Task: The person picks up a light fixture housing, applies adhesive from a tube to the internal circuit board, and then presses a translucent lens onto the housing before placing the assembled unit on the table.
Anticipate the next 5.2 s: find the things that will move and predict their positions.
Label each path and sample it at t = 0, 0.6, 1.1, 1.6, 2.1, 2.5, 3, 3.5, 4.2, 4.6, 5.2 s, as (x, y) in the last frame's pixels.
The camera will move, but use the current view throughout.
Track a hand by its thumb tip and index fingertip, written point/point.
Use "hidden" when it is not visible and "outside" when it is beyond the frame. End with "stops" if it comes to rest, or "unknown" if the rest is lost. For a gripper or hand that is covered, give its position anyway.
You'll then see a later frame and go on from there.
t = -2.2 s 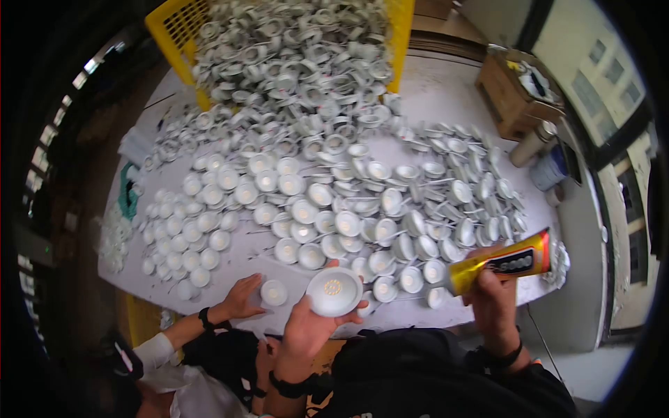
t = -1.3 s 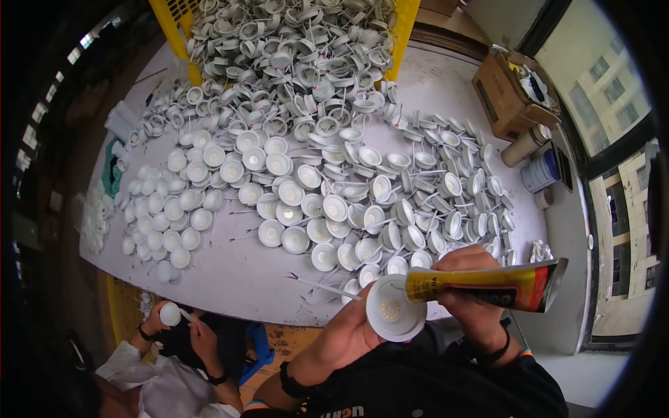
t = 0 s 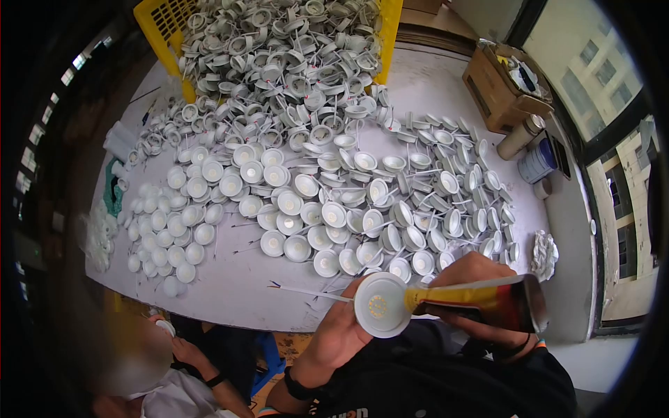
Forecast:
yellow adhesive tube: (476, 301) (456, 259) (440, 263) (430, 248) (436, 250) (483, 257) (490, 277) (481, 288) (468, 303) (474, 300) (444, 265)
white round light housing: (383, 305) (381, 300) (270, 291) (249, 292) (249, 292) (249, 292) (249, 292) hidden hidden hidden hidden
white round light housing: (273, 243) (273, 243) (273, 243) (273, 243) (271, 243) (267, 260) (381, 301) (392, 310) (390, 314) (378, 308) (368, 301)
left hand: (347, 301)/(379, 278) (347, 291)/(382, 276) (255, 286)/(271, 286) (265, 253)/(270, 259) (271, 246)/(270, 253) (265, 261)/(274, 254) (338, 292)/(382, 274) (356, 305)/(388, 283) (358, 307)/(390, 285) (344, 304)/(368, 275) (332, 288)/(370, 270)
right hand: (445, 310)/(442, 293) (416, 275)/(419, 255) (409, 276)/(413, 257) (405, 256)/(408, 242) (410, 258)/(416, 243) (457, 270)/(457, 252) (451, 299)/(453, 269) (431, 303)/(442, 277) (417, 318)/(426, 295) (433, 312)/(434, 295) (402, 281)/(406, 262)

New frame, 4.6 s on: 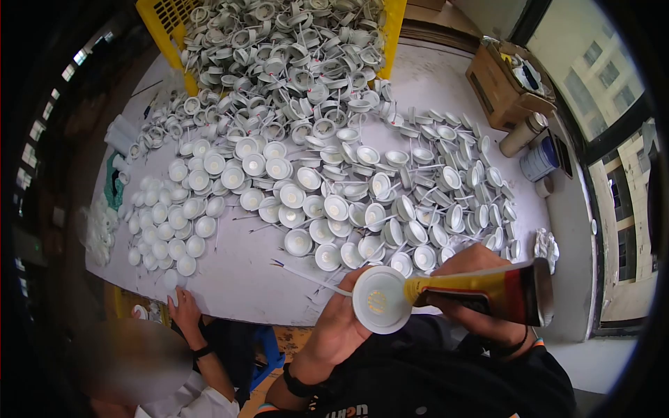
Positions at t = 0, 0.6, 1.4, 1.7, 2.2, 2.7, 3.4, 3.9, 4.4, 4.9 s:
yellow adhesive tube: (479, 293) (449, 257) (441, 239) (443, 224) (465, 219) (486, 239) (482, 274) (469, 277) (469, 285) (471, 303)
white round light housing: (382, 300) (372, 293) (234, 281) (234, 281) (234, 281) (234, 281) hidden hidden hidden hidden
white round light housing: (292, 195) (292, 195) (292, 195) (292, 195) (292, 197) (284, 239) (378, 301) (385, 304) (380, 301) (374, 298)
left hand: (347, 296)/(371, 268) (335, 280)/(373, 263) (242, 267)/(245, 271) (275, 219)/(278, 224) (287, 199)/(282, 207) (281, 238)/(290, 228) (341, 291)/(380, 274) (347, 297)/(386, 279) unknown
right hand: (437, 305)/(438, 287) (406, 273)/(411, 253) (411, 250)/(418, 234) (417, 232)/(421, 222) (444, 225)/(444, 217) (463, 249)/(461, 236) (437, 291)/(444, 262) (421, 291)/(432, 261) (421, 297)/(424, 274) (436, 305)/(439, 279)

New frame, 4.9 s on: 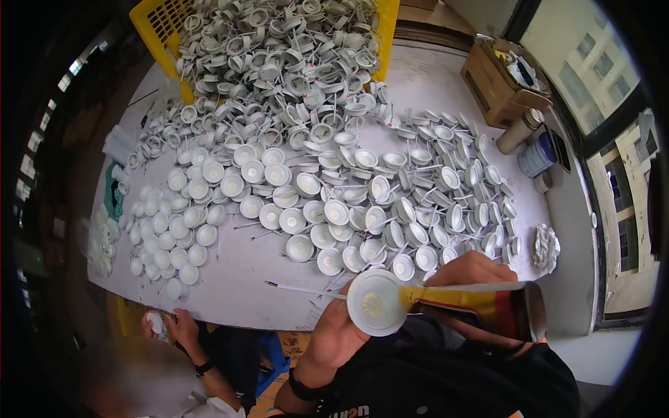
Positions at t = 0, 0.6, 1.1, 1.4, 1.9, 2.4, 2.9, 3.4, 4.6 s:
yellow adhesive tube: (473, 304) (449, 273) (447, 253) (441, 254) (452, 248) (483, 243) (494, 273) (476, 285) (462, 310)
white round light housing: (377, 302) (377, 297) (277, 283) (248, 282) (240, 278) (240, 278) hidden hidden hidden
white round light housing: (300, 248) (300, 248) (300, 248) (300, 248) (301, 248) (291, 260) (364, 298) (385, 309) (374, 304)
left hand: (343, 298)/(377, 278) (336, 292)/(379, 273) (261, 283)/(277, 278) (242, 284)/(242, 287) (300, 248)/(288, 250) (288, 260)/(296, 257) (332, 288)/(363, 269) (347, 300)/(390, 285) (342, 302)/(370, 279)
right hand: (438, 308)/(440, 282) (395, 298)/(396, 278) (418, 269)/(421, 247) (412, 266)/(418, 246) (422, 260)/(427, 241) (457, 258)/(457, 240) (455, 290)/(459, 261) (429, 302)/(438, 274) (423, 302)/(429, 283)

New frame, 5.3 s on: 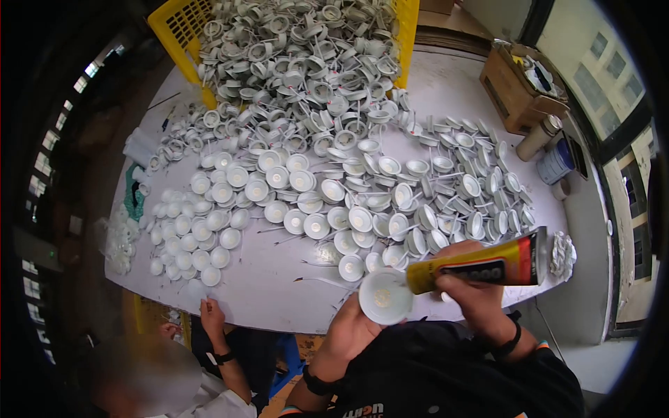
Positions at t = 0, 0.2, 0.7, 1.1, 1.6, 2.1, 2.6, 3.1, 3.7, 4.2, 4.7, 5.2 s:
yellow adhesive tube: (477, 266) (495, 255) (515, 234) (529, 205) (527, 199) (543, 228) (542, 244) (536, 251) (538, 266) (517, 256) (509, 242) (502, 224)
white round light housing: (386, 296) (322, 278) (279, 282) (282, 277) (282, 277) hidden hidden hidden hidden hidden hidden hidden
white round light housing: (332, 190) (332, 190) (332, 190) (333, 190) (325, 200) (431, 247) (465, 274) (466, 277) (453, 277) (447, 284) (308, 281) (283, 296)
left hand: (351, 291)/(382, 275) (300, 278)/(321, 268) (265, 278)/(253, 284) (327, 193)/(323, 204) (319, 200)/(317, 207) (414, 250)/(430, 233) (437, 265)/(457, 255) (443, 271)/(460, 259) (433, 274)/(446, 257) (419, 278)/(444, 260) (291, 280)/(306, 275) (265, 282)/(262, 292)
right hand: (440, 282)/(445, 259) (465, 268)/(469, 247) (494, 244)/(494, 229) (516, 211)/(511, 206) (514, 202)/(509, 199) (521, 241)/(522, 223) (511, 257)/(514, 235) (500, 263)/(508, 243) (508, 269)/(513, 250) (482, 271)/(483, 256) (485, 255)/(486, 238) (481, 231)/(480, 222)

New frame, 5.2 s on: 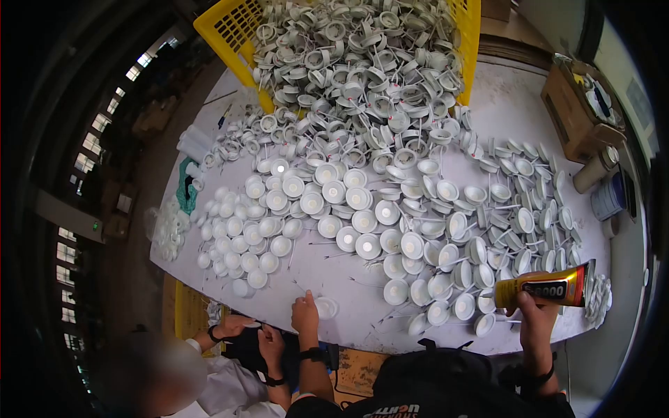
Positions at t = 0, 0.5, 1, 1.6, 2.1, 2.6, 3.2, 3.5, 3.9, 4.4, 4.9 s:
yellow adhesive tube: (544, 288) (542, 259) (542, 261) (556, 305) (550, 321) (545, 323) (553, 334) (556, 333) (536, 301) (528, 295) (507, 286)
white round light housing: (311, 203) (311, 203) (311, 207) (414, 312) (474, 324) (475, 330) (487, 327) (482, 327) (469, 322) (332, 299) (317, 289)
left hand: (310, 293)/(305, 301) (307, 210)/(311, 217) (305, 212)/(306, 216) (414, 311)/(420, 286) (453, 315)/(473, 293) (451, 323)/(475, 303) (467, 322)/(484, 300) (461, 322)/(479, 300) (442, 315)/(469, 299) (320, 300)/(334, 299) (258, 284)/(266, 288)
right hand: (522, 294)/(524, 281) (521, 261)/(525, 254) (522, 263)/(525, 255) (537, 315)/(537, 297) (512, 328)/(527, 308) (508, 324)/(516, 307) (521, 327)/(534, 310) (521, 355)/(524, 336) (505, 307)/(511, 291) (504, 298)/(506, 286) (478, 294)/(488, 276)

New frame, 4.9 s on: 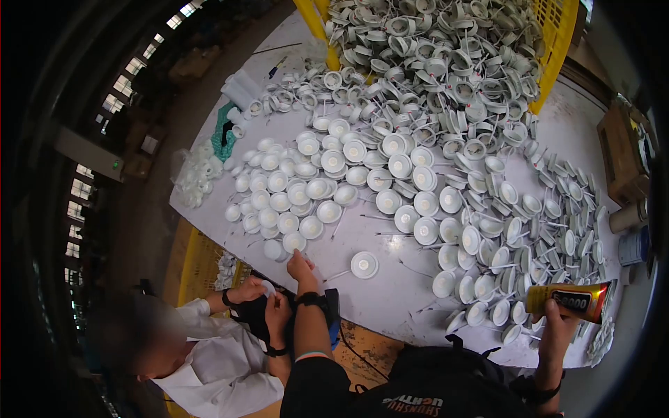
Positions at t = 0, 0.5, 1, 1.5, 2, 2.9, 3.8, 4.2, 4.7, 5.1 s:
yellow adhesive tube: (570, 300) (571, 299) (600, 336) (599, 355) (595, 352) (586, 369) (569, 315) (566, 298) (572, 288) (593, 315)
white round light housing: (295, 243) (311, 250) (489, 335) (548, 349) (542, 349) (538, 347) (370, 285) (352, 277) stops
white round light housing: (310, 227) (310, 227) (310, 227) (310, 227) (310, 227) (310, 227) (310, 227) (310, 227) (318, 234) (411, 288)
left hand: (293, 249)/(301, 255) (310, 254)/(313, 253) (463, 333)/(489, 308) (529, 344)/(546, 321) (522, 344)/(537, 327) (526, 345)/(535, 319) (355, 280)/(369, 276) (320, 261)/(317, 271) (314, 235)/(317, 242) (401, 284)/(417, 268)
right hand: (548, 303)/(554, 287) (550, 300)/(554, 287) (585, 344)/(583, 325) (573, 354)/(588, 339) (568, 351)/(584, 335) (564, 369)/(574, 356) (551, 316)/(552, 302) (545, 298)/(546, 288) (552, 288)/(553, 277) (582, 317)/(579, 299)

